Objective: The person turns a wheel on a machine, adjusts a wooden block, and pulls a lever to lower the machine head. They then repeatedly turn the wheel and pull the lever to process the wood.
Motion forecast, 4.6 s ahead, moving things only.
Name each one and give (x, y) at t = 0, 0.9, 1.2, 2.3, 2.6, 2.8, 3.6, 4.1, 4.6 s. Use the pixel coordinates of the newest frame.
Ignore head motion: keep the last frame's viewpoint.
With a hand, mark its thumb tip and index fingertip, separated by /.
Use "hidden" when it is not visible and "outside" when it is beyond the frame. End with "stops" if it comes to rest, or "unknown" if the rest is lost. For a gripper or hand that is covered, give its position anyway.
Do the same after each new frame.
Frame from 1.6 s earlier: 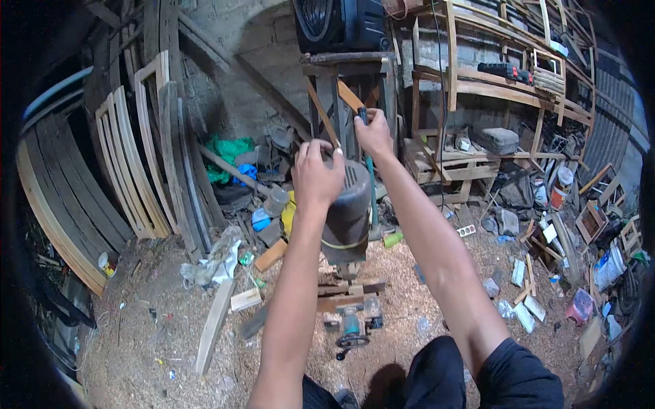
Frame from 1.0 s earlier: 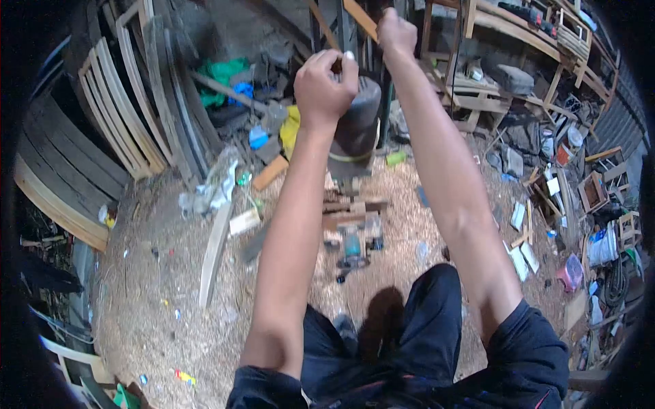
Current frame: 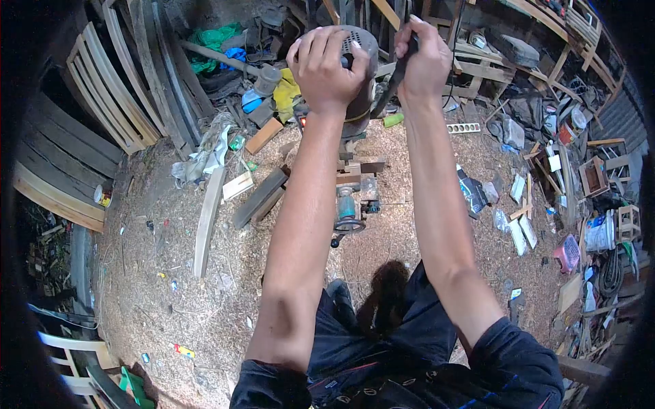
teal lever with black grip: (399, 70) (402, 138) (413, 118) (394, 42) (393, 52) (403, 88) (391, 182) (392, 158) (387, 46)
grey machine motor head: (355, 84) (358, 96) (358, 87) (355, 83) (359, 80) (358, 84) (355, 101) (356, 89) (351, 77)
left hand: (353, 43)/(347, 34) (356, 53)/(349, 50) (355, 49)/(346, 49) (340, 22)/(335, 20) (341, 26)/(338, 27) (338, 35)/(338, 38) (347, 48)/(342, 52) (341, 42)/(339, 42) (337, 18)/(338, 24)
right hand: (419, 20)/(401, 33) (430, 136)/(406, 147) (413, 101)/(398, 131) outside outside (392, 55)/(394, 93) (384, 236)/(388, 242) (406, 188)/(399, 205) (395, 29)/outside

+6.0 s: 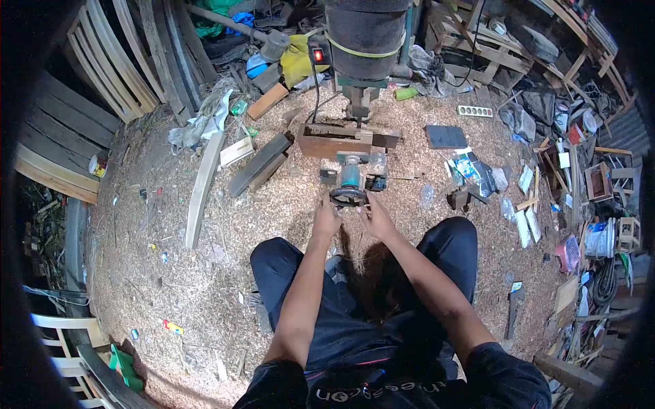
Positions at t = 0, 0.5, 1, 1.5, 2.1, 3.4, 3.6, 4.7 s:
teal lever with black grip: (411, 26) (411, 26) (411, 26) (409, 5) (424, 13) (412, 141) (409, 140) (399, 165)
grey machine motor head: (365, 33) (365, 33) (365, 33) (378, 34) (380, 41) (380, 63) (377, 56) (385, 78)
left hand: (336, 213)/(325, 190) (327, 214)/(326, 191) (348, 8)/outside outside outside outside outside (372, 16)/(374, 17)
right hand: (360, 209)/(368, 188) (361, 207)/(364, 189) (427, 32)/(434, 21) outside outside (441, 192)/(419, 200) (437, 165)/(416, 202) (389, 198)/(401, 182)

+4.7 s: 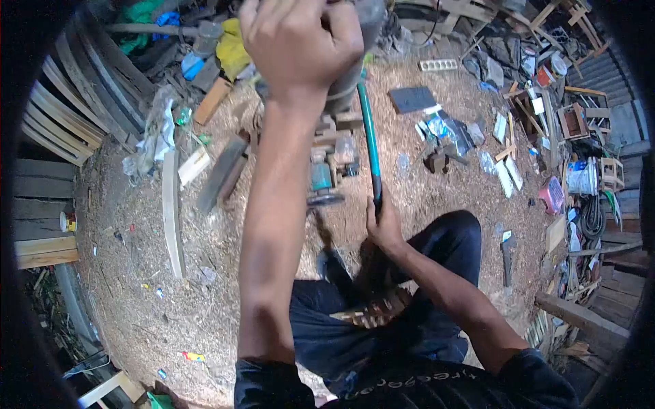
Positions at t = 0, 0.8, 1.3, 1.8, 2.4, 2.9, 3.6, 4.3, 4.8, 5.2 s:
teal lever with black grip: (372, 148) (369, 134) (431, 6) outside outside hidden hidden outside outside outside
grey machine motor head: (343, 61) (329, 43) (331, 15) outside (316, 14) (316, 14) (316, 14) (331, 11) (332, 6) (333, 14)
black ball-tipped crank handle: (318, 244) (318, 244) (318, 244) (318, 244) hidden hidden (296, 221) (302, 220) stops
left hand: outside (343, 10)/outside outside outside (301, 197)/(299, 193) (285, 196)/(293, 204) (280, 212)/(283, 211) outside outside outside
right hand: (371, 197)/(381, 177) (377, 197)/(389, 171) outside outside (341, 209)/(342, 190) (339, 200)/(338, 188) (338, 204)/(338, 189) unknown

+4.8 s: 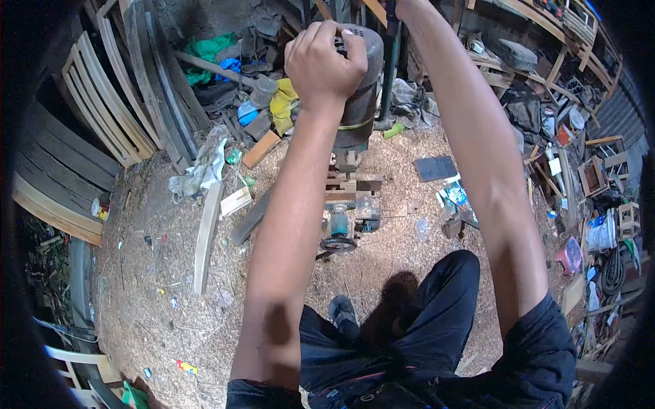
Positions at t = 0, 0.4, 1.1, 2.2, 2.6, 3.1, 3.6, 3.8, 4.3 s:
teal lever with black grip: (390, 56) (397, 71) (406, 107) (401, 169) (401, 185) (391, 201) (384, 200) stops
grey machine motor head: (356, 90) (357, 97) (360, 106) (358, 110) (361, 116) (362, 126) (357, 125) stops
left hand: (347, 31)/(340, 30) (343, 45)/(340, 43) (346, 54)/(340, 52) (347, 63)/(341, 66) (352, 68)/(345, 68) (356, 81)/(349, 82) (349, 83)/(353, 83) (348, 88)/(353, 89) (350, 94)/(353, 93)
right hand: outside outside (424, 57)/(408, 73) (377, 207)/(398, 211) (392, 218)/(398, 221) (387, 249)/(392, 242) (380, 252)/(389, 238) stops

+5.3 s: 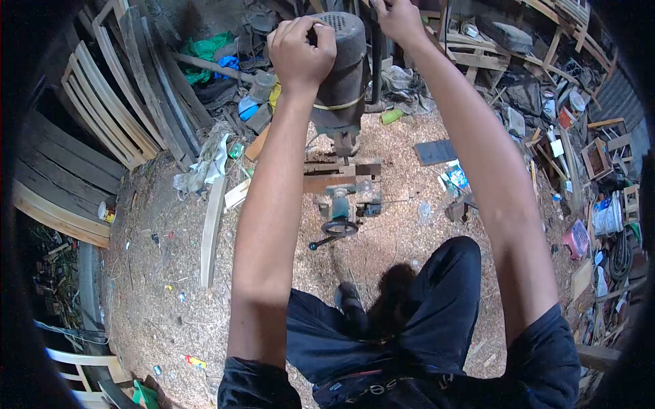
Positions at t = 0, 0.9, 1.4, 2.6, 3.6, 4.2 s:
teal lever with black grip: (377, 51) (369, 25) (373, 53) hidden hidden hidden
grey machine motor head: (338, 77) (329, 56) (320, 96) stops
left hand: (320, 25)/(324, 24) (285, 38)/(282, 24) (321, 233)/(314, 223) (317, 246)/(313, 243) (332, 217)/(331, 216) (333, 219)/(329, 216)
right hand: outside (366, 26)/(374, 26) (374, 222)/(380, 215) (354, 231)/(351, 220) (365, 216)/(376, 212) (365, 209)/(367, 211)

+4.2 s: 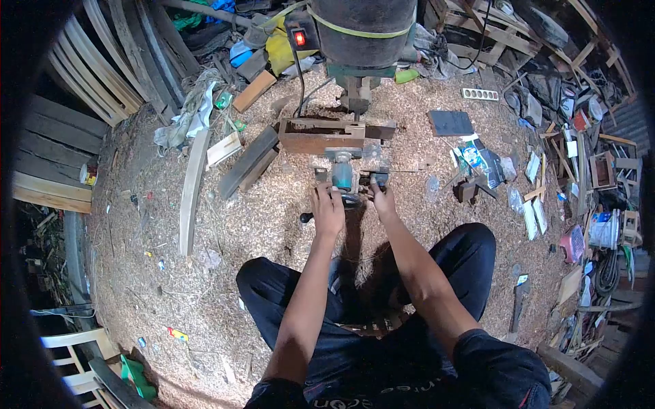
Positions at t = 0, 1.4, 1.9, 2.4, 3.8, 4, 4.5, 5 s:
left hand: (334, 190)/(329, 185) (334, 190)/(329, 185) (333, 189)/(329, 185) (334, 189)/(329, 185) (335, 188)/(331, 185) (333, 188)/(328, 182) (296, 37)/(288, 35) (310, 125)/(308, 126)
right hand: (371, 179)/(372, 180) (371, 184)/(378, 183) (397, 180)/(385, 183) (404, 178)/(394, 183) (392, 178)/(383, 182) (389, 178)/(392, 178) (399, 90)/(408, 81) (399, 145)/(400, 143)

